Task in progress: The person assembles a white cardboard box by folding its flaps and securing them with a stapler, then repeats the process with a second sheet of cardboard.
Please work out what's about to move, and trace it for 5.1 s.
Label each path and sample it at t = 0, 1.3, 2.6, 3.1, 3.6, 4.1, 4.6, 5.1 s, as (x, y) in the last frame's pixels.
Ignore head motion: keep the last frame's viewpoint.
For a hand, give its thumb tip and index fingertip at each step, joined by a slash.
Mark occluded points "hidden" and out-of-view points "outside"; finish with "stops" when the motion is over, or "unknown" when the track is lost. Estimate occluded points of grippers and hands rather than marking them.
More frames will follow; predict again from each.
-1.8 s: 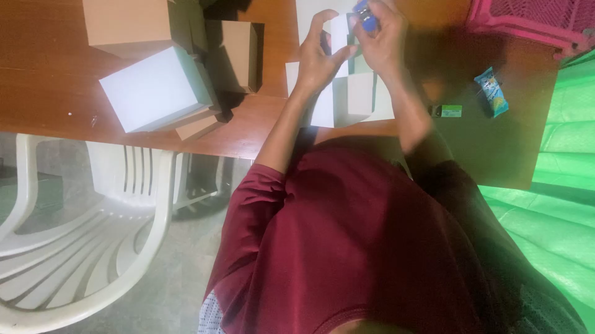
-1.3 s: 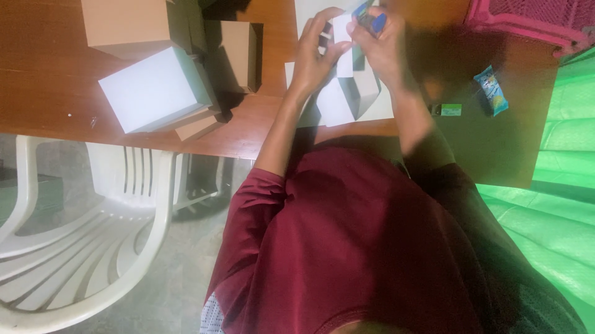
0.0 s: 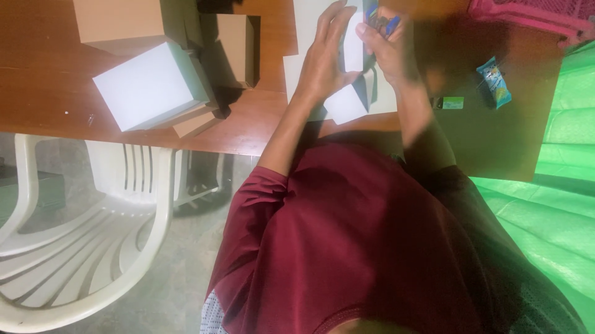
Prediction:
white cardboard box: (351, 65) (351, 69) (320, 48) (325, 51) (328, 53) (326, 57) (328, 68) (328, 68)
blue and silver stapler: (382, 23) (370, 33) (367, 58) (373, 64) stops
left hand: (357, 72)/(353, 9) (358, 73)/(353, 14) (295, 60)/(289, 31) (311, 62)/(298, 31) (294, 59)/(295, 38) (290, 59)/(292, 47) (288, 67)/(294, 45) (318, 84)/(304, 54)
right hand: (360, 26)/(363, 32) (349, 40)/(359, 35) (361, 59)/(371, 54) (363, 54)/(360, 38) (361, 45)/(358, 41) (357, 51)/(355, 39) (360, 57)/(357, 45) (370, 60)/(357, 42)

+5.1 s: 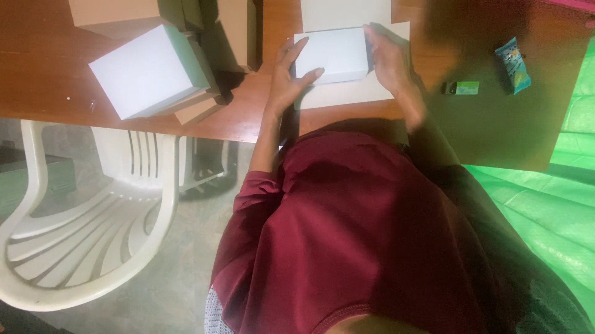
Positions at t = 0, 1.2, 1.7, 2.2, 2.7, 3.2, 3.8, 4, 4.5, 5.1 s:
left hand: (321, 73)/(306, 40) (322, 87)/(301, 49) (330, 87)/(302, 48) (335, 87)/(306, 46) (335, 84)/(310, 45) (327, 85)/(308, 48) (332, 79)/(322, 32) (329, 77)/(321, 33) (330, 76)/(322, 31) (336, 85)/(317, 27)
right hand: (377, 46)/(363, 28) (361, 72)/(370, 56) (363, 71)/(370, 58) (361, 73)/(366, 65) (361, 70)/(364, 64) (358, 72)/(370, 43) (327, 72)/(334, 37) (327, 72)/(333, 37) (329, 72)/(334, 37) (329, 73)/(355, 27)

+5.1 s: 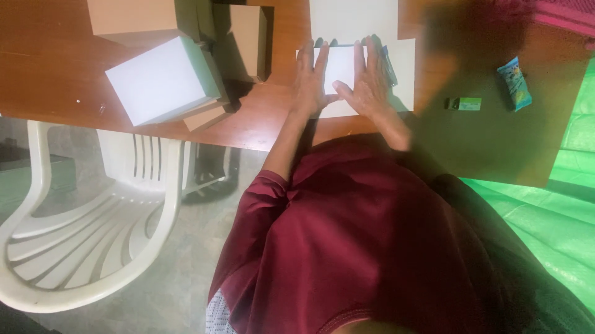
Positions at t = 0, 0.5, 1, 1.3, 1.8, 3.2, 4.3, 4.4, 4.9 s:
white cardboard box: (341, 69) (347, 70) (319, 46) (271, 35) (238, 57) (230, 52) stops
left hand: (341, 97)/(324, 42) (340, 99)/(324, 43) (319, 82)/(287, 36) (287, 68)/(238, 46) (283, 65)/(272, 44) (329, 96)/(324, 69) (342, 104)/(328, 70) (342, 104)/(328, 69) (341, 100)/(330, 65)
right hand: (336, 85)/(362, 42) (340, 80)/(379, 42) (345, 58)/(359, 38) (304, 54)/(316, 21) (289, 53)/(275, 40) (355, 18)/outside outside outside (378, 19)/outside

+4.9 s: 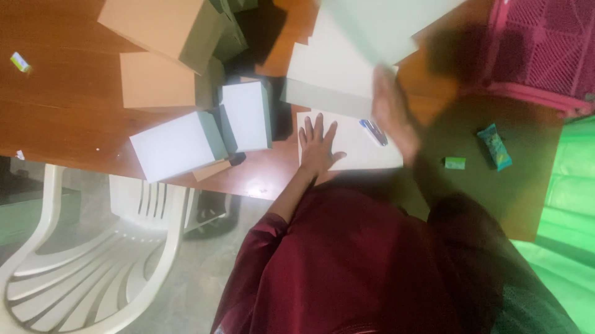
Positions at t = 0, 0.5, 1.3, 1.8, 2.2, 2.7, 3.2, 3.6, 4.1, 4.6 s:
blue and silver stapler: (374, 132) (377, 137) (382, 147) (396, 147) (390, 146) stops
white die-cut cardboard sheet: (381, 19) (356, 77) (340, 96) (360, 106) (354, 109) (356, 106) (358, 102) (359, 98) (359, 95) (352, 99)
left hand: (343, 156)/(333, 124) (334, 129)/(326, 132) (331, 137)/(332, 129) (327, 146)/(334, 140) (319, 143)/(325, 136) (310, 143)/(318, 133) (329, 142)/(319, 135) (319, 137)/(304, 127) (316, 134)/(308, 118) (342, 144)/(338, 125)
right hand: (378, 92)/(378, 71) (377, 161)/(374, 152) (374, 147)/(384, 144) (389, 161)/(395, 153) (376, 161)/(376, 144) (346, 157)/(338, 145) (329, 133)/(339, 116) (325, 129)/(339, 106) (331, 133)/(336, 108) (362, 149)/(354, 119)

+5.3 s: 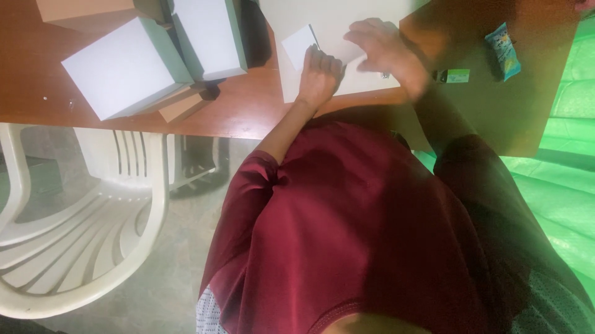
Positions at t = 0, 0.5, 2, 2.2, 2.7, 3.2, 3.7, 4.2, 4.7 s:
white die-cut cardboard sheet: (339, 14) (343, 3) outside outside outside outside outside stops
left hand: (342, 67)/(334, 67) (324, 45)/(311, 22) (322, 57)/(325, 30) (322, 58)/(326, 32) (328, 62)/(326, 34) (326, 64)/(324, 36) (296, 38)/(278, 14) (284, 21)/outside (279, 18)/outside
right hand: (360, 64)/(348, 38) (348, 28)/(361, 14) (323, 6)/outside (318, 5)/outside outside (321, 8)/(311, 1) (317, 27)/outside (322, 19)/outside (322, 21)/(304, 3)

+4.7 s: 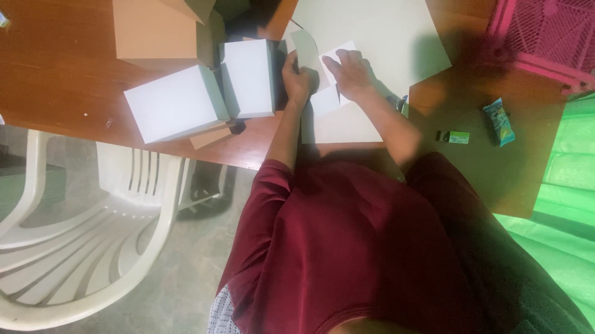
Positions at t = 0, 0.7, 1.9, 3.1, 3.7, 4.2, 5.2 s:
white die-cut cardboard sheet: (366, 39) (367, 42) (365, 41) (360, 47) (356, 50) (354, 49) (355, 40)
left hand: (302, 69)/(301, 51) (303, 59)/(299, 45) (347, 90)/(320, 71) (336, 89)/(346, 69) (315, 71)/(323, 56) (315, 75)/(322, 62) (349, 86)/(351, 74)
right hand: (340, 76)/(326, 60) (339, 77)/(325, 59) (334, 83)/(330, 59) (380, 96)/(376, 69) (374, 79)/(369, 76) (369, 66)/(373, 59) (360, 67)/(370, 38)

